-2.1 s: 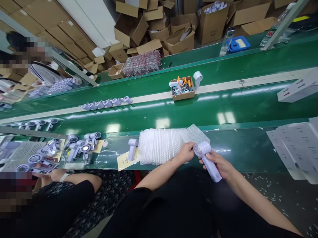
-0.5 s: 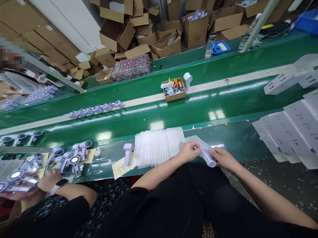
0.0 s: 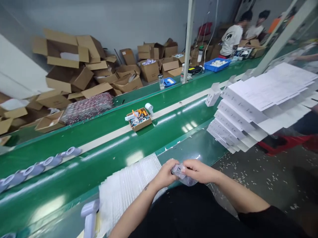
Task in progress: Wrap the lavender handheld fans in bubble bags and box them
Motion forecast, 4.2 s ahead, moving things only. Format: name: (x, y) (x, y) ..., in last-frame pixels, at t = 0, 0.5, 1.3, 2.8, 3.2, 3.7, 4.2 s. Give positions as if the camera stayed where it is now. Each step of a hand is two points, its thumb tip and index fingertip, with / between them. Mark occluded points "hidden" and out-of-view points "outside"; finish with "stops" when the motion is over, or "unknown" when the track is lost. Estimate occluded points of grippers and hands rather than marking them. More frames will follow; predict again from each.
lavender handheld fan: (183, 174) (174, 166) (173, 152) hidden hidden hidden hidden
lavender handheld fan: (90, 217) (90, 217) (90, 217) (83, 217) (141, 168) (180, 163) (176, 177)
clear bubble bag: (184, 175) (171, 159) (171, 148) (172, 117) stops
clear bubble bag: hidden hidden hidden (147, 180) (147, 180) (157, 169) (161, 162)
small white carton: hidden (255, 109) (175, 155) (176, 117) stops
left hand: (182, 180)/(180, 166) (167, 160)/(163, 159) (172, 150)/(167, 149) (84, 225)/(77, 232) (141, 187)/(139, 177) (159, 188)/(160, 188) (164, 173)/(166, 173)
right hand: (184, 169)/(188, 174) (250, 122)/(251, 118) (175, 165)/(174, 158) (160, 157)/(162, 153) (142, 171)/(144, 170) (178, 163)/(179, 160) (175, 176)/(171, 169)

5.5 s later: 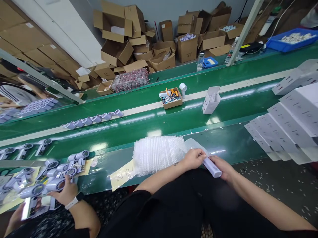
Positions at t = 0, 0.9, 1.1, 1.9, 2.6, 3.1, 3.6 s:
lavender handheld fan: (210, 164) (205, 149) (194, 140) (209, 136) hidden hidden hidden
clear bubble bag: (197, 149) (206, 147) (193, 139) (208, 133) (205, 139) (191, 108) (187, 107)
clear bubble bag: hidden hidden hidden hidden hidden (184, 154) (177, 150)
small white carton: hidden outside (316, 122) (213, 139) (205, 139) (189, 107) (187, 107)
left hand: (204, 156)/(204, 157) (199, 140)/(197, 140) (185, 133)/(183, 133) (207, 140)/(207, 136) (211, 151)/(212, 144) (189, 173)/(189, 161) (184, 166)/(180, 159)
right hand: (206, 157)/(208, 158) outside (296, 137)/(298, 132) (206, 147)/(204, 141) (210, 149)/(209, 144) (193, 113)/(192, 103) (188, 132)/(187, 128)

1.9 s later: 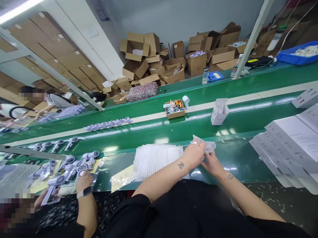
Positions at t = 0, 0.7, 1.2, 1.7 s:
clear bubble bag: (201, 145) (199, 150) (189, 119) (186, 118)
clear bubble bag: hidden hidden (181, 164) (174, 159)
small white carton: (208, 151) (200, 150) (188, 118) (186, 118)
left hand: (200, 152)/(200, 148) (204, 163)/(206, 156) (184, 185)/(185, 172) (179, 176)/(176, 169)
right hand: (200, 159)/(199, 152) (205, 161)/(204, 156) (192, 124)/(191, 115) (186, 142)/(185, 138)

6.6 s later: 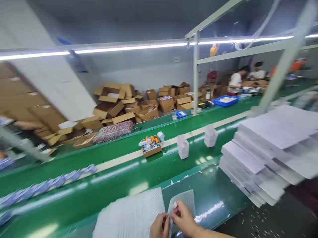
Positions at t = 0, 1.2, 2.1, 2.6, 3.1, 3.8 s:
clear bubble bag: (182, 208) (170, 211) (166, 211) (149, 211) (153, 205) (157, 205)
right hand: (172, 214)/(174, 211) outside/(161, 227) unknown

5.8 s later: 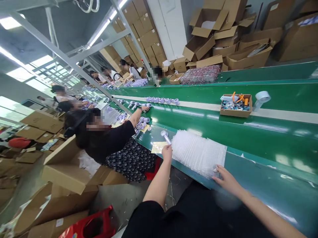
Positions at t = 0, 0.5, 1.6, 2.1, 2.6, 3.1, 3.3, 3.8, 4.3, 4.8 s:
lavender handheld fan: (166, 138) (166, 133) (256, 193) (261, 199) (267, 209) outside outside (294, 192) (300, 177) (317, 181)
clear bubble bag: (216, 161) (216, 161) (233, 159) (244, 152) (244, 172) (296, 212) (286, 199) (269, 177) (277, 164) (284, 166)
small white carton: hidden hidden hidden hidden hidden hidden hidden hidden (316, 201) (304, 197)
left hand: (172, 146)/(173, 146) (168, 135)/(170, 137) (230, 168)/(231, 169) (241, 177)/(243, 180) (259, 189)/(255, 188) (280, 195)/(276, 185) (272, 226)/(303, 185) (270, 167)/(264, 163) (276, 151)/(267, 150) (285, 159)/(280, 158)
right hand: (213, 177)/(214, 173) (224, 175)/(226, 176) (249, 188)/(245, 177) (252, 186)/(255, 180) (257, 190)/(262, 193) outside outside unknown

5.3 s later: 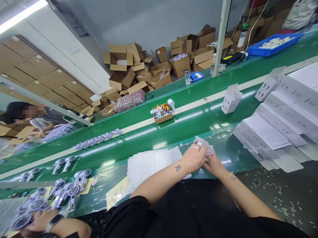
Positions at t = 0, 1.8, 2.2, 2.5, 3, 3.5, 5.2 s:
clear bubble bag: (200, 147) (198, 113) hidden hidden hidden hidden hidden
small white carton: (204, 149) (191, 122) (191, 122) (191, 122) (191, 122) hidden hidden
left hand: (205, 155)/(203, 148) (168, 181)/(167, 180) (165, 177)/(165, 177) (165, 177)/(164, 176) (169, 181)/(168, 179) (169, 185)/(167, 184) (170, 182)/(169, 182)
right hand: (203, 161)/(201, 154) (172, 174)/(171, 170) (168, 173)/(170, 167) (169, 175)/(170, 171) (174, 176)/(179, 178) (176, 179)/(181, 180) unknown

